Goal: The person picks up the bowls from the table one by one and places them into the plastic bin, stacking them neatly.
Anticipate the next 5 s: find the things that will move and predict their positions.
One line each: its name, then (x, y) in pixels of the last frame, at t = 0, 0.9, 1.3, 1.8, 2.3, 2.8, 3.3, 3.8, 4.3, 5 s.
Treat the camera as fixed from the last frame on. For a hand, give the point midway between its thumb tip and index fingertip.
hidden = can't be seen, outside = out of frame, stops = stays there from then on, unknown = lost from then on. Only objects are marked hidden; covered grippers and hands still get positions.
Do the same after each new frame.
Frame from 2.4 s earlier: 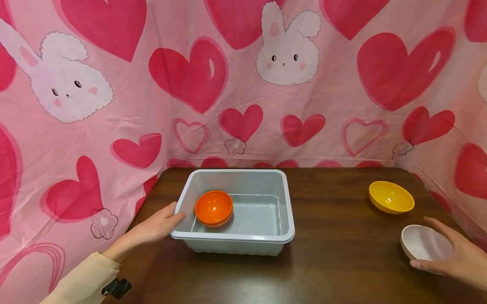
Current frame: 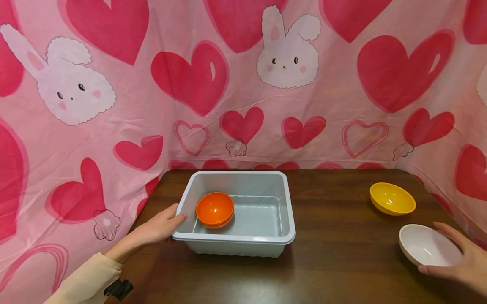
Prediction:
white bowl: (430, 248) (426, 239) (420, 233) (414, 222) (406, 213) (393, 204) (379, 197) (360, 189) (341, 183) (310, 180)
right hand: (433, 243) (433, 234) (427, 227) (420, 218) (411, 210) (397, 201) (383, 193) (363, 185) (344, 179) (311, 175)

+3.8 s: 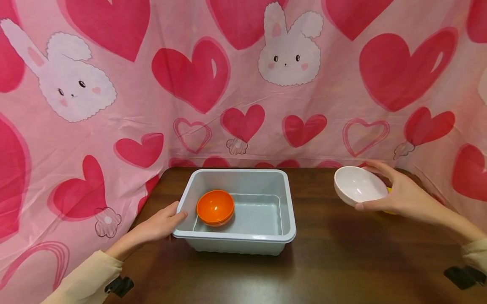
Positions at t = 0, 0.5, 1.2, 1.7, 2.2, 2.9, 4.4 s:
white bowl: (361, 187) (342, 182) (311, 179) (294, 179) (277, 177) (253, 174) (221, 182)
right hand: (364, 184) (345, 178) (312, 174) (294, 176) (278, 175) (253, 171) (220, 178)

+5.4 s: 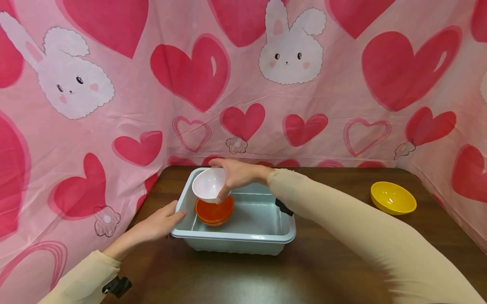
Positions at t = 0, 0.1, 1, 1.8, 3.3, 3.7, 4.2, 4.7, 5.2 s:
white bowl: (212, 185) (211, 186) (209, 192) (210, 197) (211, 203) (212, 205) stops
right hand: (210, 182) (209, 182) (208, 190) (208, 195) (210, 201) (211, 204) (210, 206) (209, 202) (214, 185)

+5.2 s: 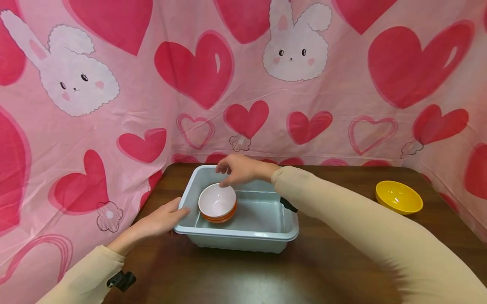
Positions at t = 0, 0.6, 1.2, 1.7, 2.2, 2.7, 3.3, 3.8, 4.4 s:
right hand: (217, 181) (236, 190) (234, 193) (230, 194) (229, 191) (228, 180) (236, 166) (259, 159) (280, 161)

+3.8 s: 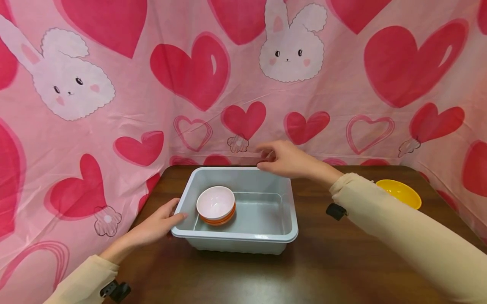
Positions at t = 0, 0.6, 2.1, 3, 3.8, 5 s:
right hand: (256, 160) (278, 162) (315, 177) (334, 180) (367, 174) (405, 193)

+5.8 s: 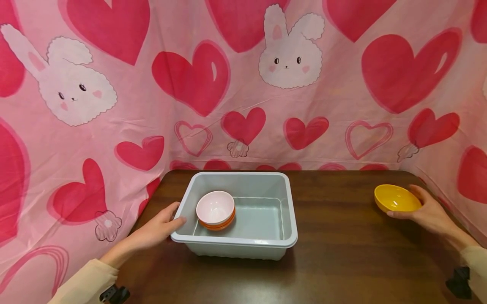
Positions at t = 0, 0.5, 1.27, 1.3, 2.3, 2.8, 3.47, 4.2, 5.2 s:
yellow bowl: (397, 200) (394, 199) (387, 196) (386, 196) (369, 188) (354, 185) (335, 180) (316, 175) (274, 175)
right hand: (408, 198) (406, 196) (397, 194) (397, 193) (377, 186) (362, 181) (344, 176) (323, 171) (280, 172)

